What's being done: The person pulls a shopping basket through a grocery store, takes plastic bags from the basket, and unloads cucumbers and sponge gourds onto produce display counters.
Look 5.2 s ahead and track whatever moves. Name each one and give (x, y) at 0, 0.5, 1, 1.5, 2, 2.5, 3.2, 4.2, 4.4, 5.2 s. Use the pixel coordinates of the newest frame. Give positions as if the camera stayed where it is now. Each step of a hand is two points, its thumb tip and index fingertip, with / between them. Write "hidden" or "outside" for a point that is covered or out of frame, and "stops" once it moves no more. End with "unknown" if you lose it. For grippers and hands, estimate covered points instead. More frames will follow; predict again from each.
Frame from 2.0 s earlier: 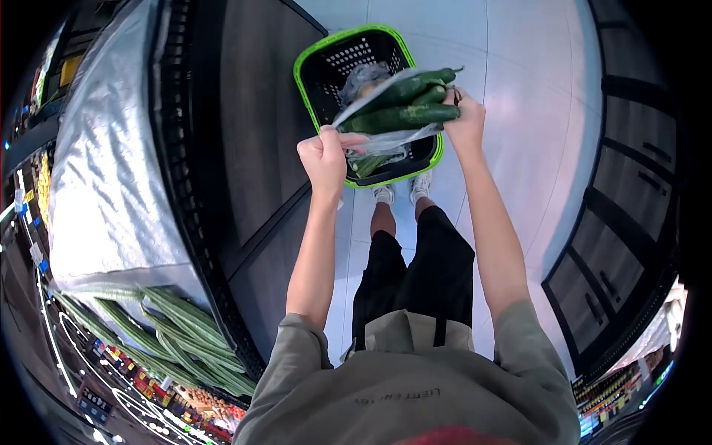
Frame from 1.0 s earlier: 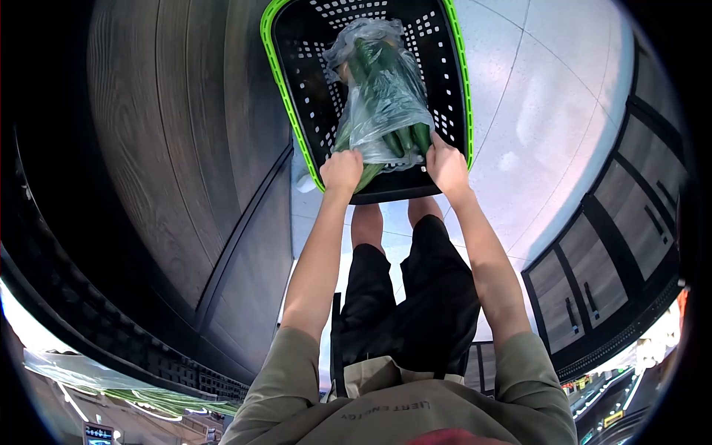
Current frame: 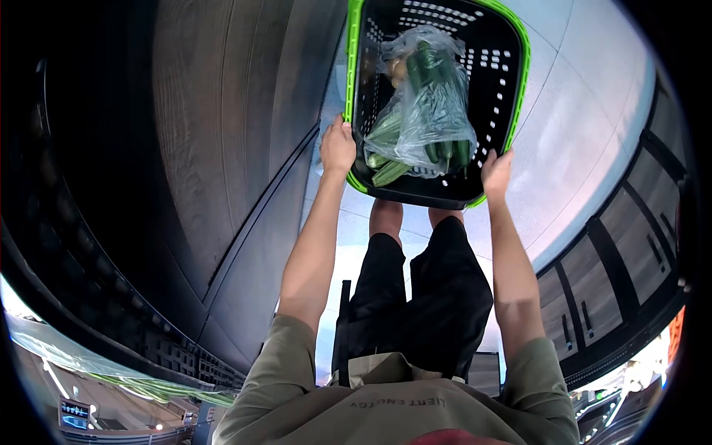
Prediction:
black shopping basket with green handle: (432, 98) (451, 105) (459, 117) hidden outside outside outside outside hidden hidden
clear plastic bag of cucumbers: (435, 107) (443, 113) (445, 115) (514, 235) (458, 368) (416, 429) (343, 423) (468, 368) (502, 327) (591, 40)
left hand: (346, 122)/(340, 113) (371, 107)/(358, 88) (369, 103)/(355, 91) (316, 272)/(300, 255) (349, 398)/(357, 402) (361, 414)/(366, 412) (349, 413)/(353, 418) (343, 383)/(346, 370) (337, 368)/(337, 355) (376, 325)/(377, 296)
right hand: (492, 151)/(506, 146) (513, 132)/(524, 136) (525, 129)/(528, 138) (568, 328)/(574, 326) (390, 423)/(402, 405) (378, 432)/(389, 408) (368, 416)/(385, 394) (361, 387)/(369, 368) (357, 380)/(369, 362) (407, 295)/(410, 279)

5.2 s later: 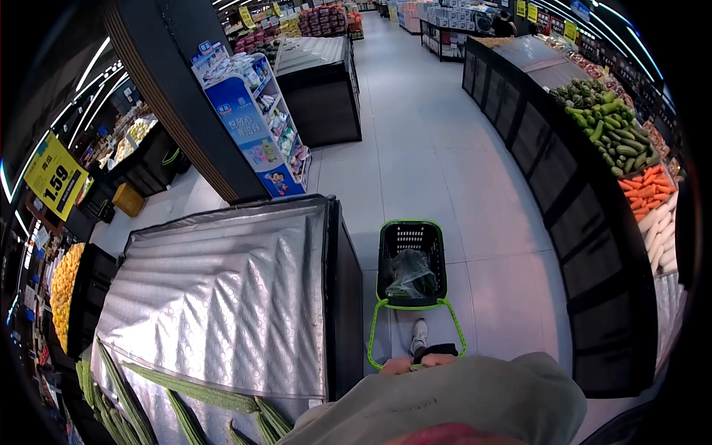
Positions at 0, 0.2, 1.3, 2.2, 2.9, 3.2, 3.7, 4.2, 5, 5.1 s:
black shopping basket with green handle: (412, 265) (418, 254) (412, 193) (398, 156) (396, 111) (387, 119) (373, 103) (373, 92) (375, 82) (374, 80)
clear plastic bag of cucumbers: (412, 274) (418, 263) (414, 200) (402, 162) (399, 115) (390, 123) (374, 106) (373, 94) (376, 84) (375, 83)
left hand: (412, 374)/(409, 369) (416, 360)/(413, 356) (432, 284)/(432, 284) (423, 233)/(420, 234) (397, 170)/(393, 172) (389, 163)/(388, 167) (371, 136)/(370, 139) (373, 125)/(374, 128) (381, 104)/(382, 106) (380, 101)/(382, 103)
right hand: (422, 368)/(423, 368) (423, 353)/(419, 354) (445, 271)/(444, 276) (432, 214)/(433, 219) (414, 138)/(408, 141) (397, 161)/(394, 165) (376, 138)/(379, 143) (374, 111)/(371, 114) (386, 102)/(387, 105) (386, 98)/(388, 102)

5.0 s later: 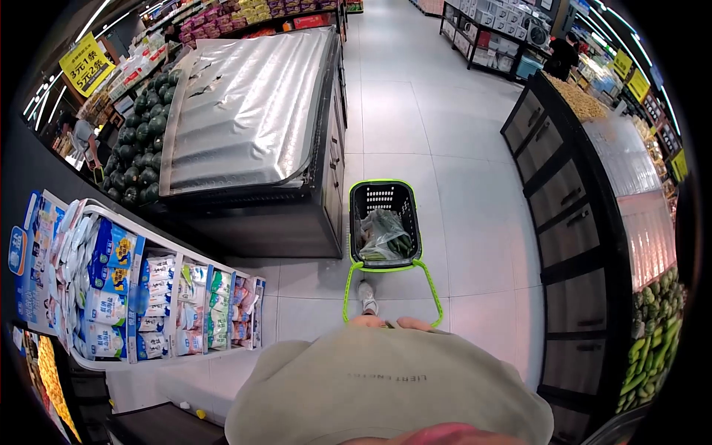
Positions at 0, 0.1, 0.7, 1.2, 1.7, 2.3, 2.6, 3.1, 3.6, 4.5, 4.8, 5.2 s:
black shopping basket with green handle: (385, 225) (384, 218) (377, 136) (369, 91) (356, 80) (363, 72) (367, 67) (367, 61) (361, 54) (366, 45) (363, 45) (353, 48)
clear plastic bag of cucumbers: (386, 235) (384, 228) (380, 143) (370, 96) (356, 84) (364, 75) (368, 70) (369, 64) (363, 56) (369, 46) (366, 46) (357, 48)
left hand: (383, 331)/(385, 328) (384, 320)/(387, 318) (407, 156)/(413, 152) (401, 16)/(405, 9) (366, 61)/(370, 57) (360, 107)/(359, 114) (369, 92)/(367, 100) (377, 83)/(375, 89) (388, 68)/(387, 77) (403, 52)/(404, 58) (410, 46)/(410, 50) (401, 41)/(401, 45)
right hand: (395, 331)/(396, 328) (398, 320)/(399, 318) (399, 232)/(399, 233) (386, 201)/(385, 204) (383, 151)/(383, 153) (378, 98)/(375, 100) (382, 99)/(381, 103) (387, 92)/(387, 95) (394, 72)/(395, 74) (408, 50)/(408, 52) (409, 46)/(409, 47) (397, 39)/(396, 41)

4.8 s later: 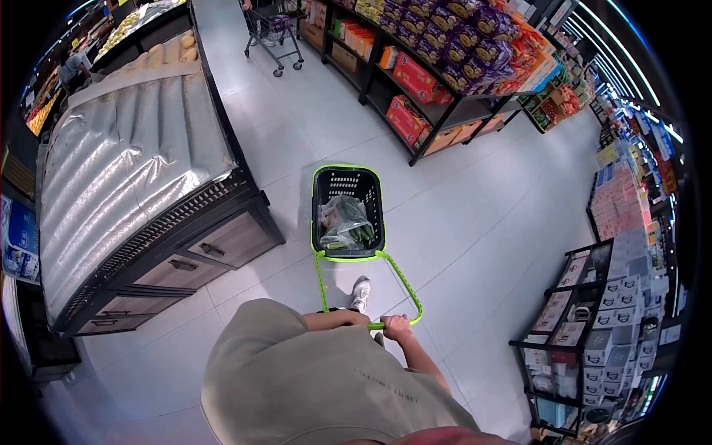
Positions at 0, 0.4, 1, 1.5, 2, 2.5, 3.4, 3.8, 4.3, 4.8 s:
black shopping basket with green handle: (348, 212) (358, 184) (361, 145) (339, 114) (301, 90) (270, 79) (238, 60) (235, 59) (231, 52) (221, 51)
clear plastic bag of cucumbers: (348, 222) (360, 193) (366, 152) (346, 120) (306, 93) (274, 83) (240, 63) (238, 61) (235, 52) (224, 51)
left hand: (370, 335)/(364, 333) (422, 286)/(418, 285) (430, 224)/(425, 225) (402, 173)/(397, 174) (351, 131)/(348, 133) (303, 106)/(300, 109) (264, 80)/(263, 85) (264, 64)/(266, 69) (275, 52)/(276, 56) (263, 38)/(264, 40)
right hand: (386, 326)/(385, 325) (433, 269)/(431, 269) (433, 208)/(433, 208) (406, 171)/(405, 173) (359, 131)/(361, 133) (315, 122)/(313, 126) (271, 75)/(274, 77) (276, 70)/(278, 72) (277, 47)/(277, 48) (268, 41)/(268, 42)

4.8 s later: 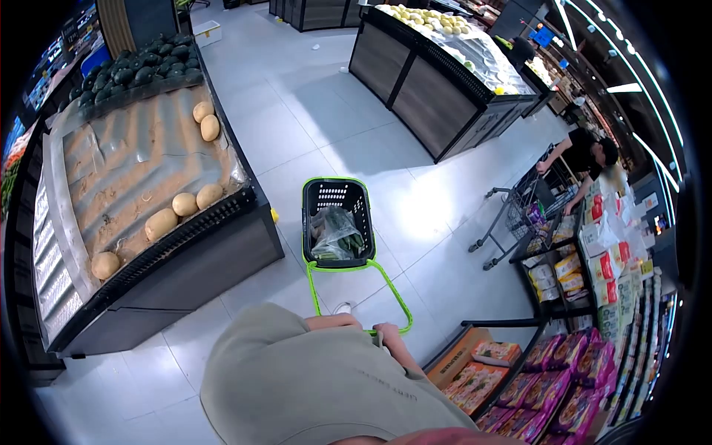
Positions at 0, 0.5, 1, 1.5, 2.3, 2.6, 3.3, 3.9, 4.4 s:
black shopping basket with green handle: (338, 224) (339, 182) (342, 127) (325, 101) (309, 77) (304, 77) (286, 68) (274, 62) (264, 57)
clear plastic bag of cucumbers: (338, 234) (341, 190) (343, 133) (327, 106) (311, 81) (306, 81) (289, 71) (277, 64) (268, 59)
left hand: (355, 338)/(357, 338) (370, 280)/(366, 285) (370, 188)/(374, 192) (349, 152)/(353, 154) (346, 107)/(347, 110) (340, 102)/(337, 105) (317, 90)/(317, 92) (304, 79)/(303, 82) (292, 71)/(291, 74)
right hand: (375, 336)/(376, 334) (383, 284)/(384, 284) (375, 211)/(376, 212) (368, 160)/(368, 161) (359, 112)/(356, 115) (351, 109)/(350, 112) (330, 88)/(330, 90) (312, 76)/(314, 79) (300, 67)/(300, 70)

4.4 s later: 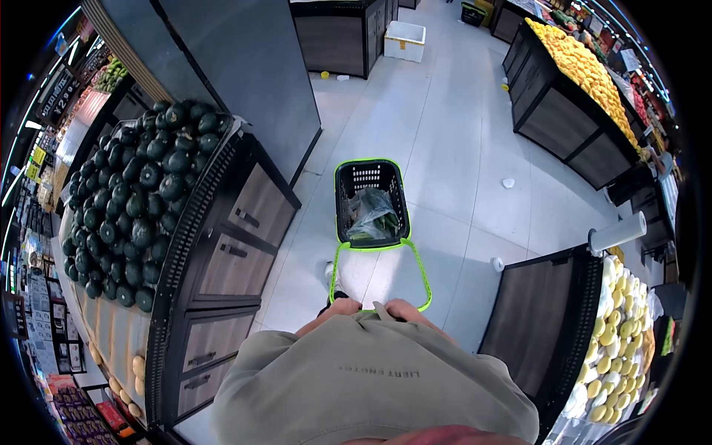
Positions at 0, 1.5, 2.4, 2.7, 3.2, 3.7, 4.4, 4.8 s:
black shopping basket with green handle: (372, 204) (358, 105) (400, 59) (406, 55) (419, 46) (428, 41) (429, 30) (434, 29)
clear plastic bag of cucumbers: (374, 215) (356, 112) (398, 64) (404, 59) (418, 49) (427, 44) (427, 32) (432, 31)
left hand: (359, 315)/(359, 311) (304, 161)/(306, 161) (361, 100)/(362, 103) (370, 90)/(370, 93) (386, 70)/(387, 74) (399, 61)/(398, 63) (404, 44)/(404, 46) (407, 41)/(407, 44)
right hand: (383, 313)/(384, 312) (319, 171)/(321, 172) (374, 97)/(376, 99) (384, 92)/(387, 96) (399, 71)/(398, 75) (411, 67)/(411, 72) (414, 48)/(414, 52) (418, 43)/(417, 46)

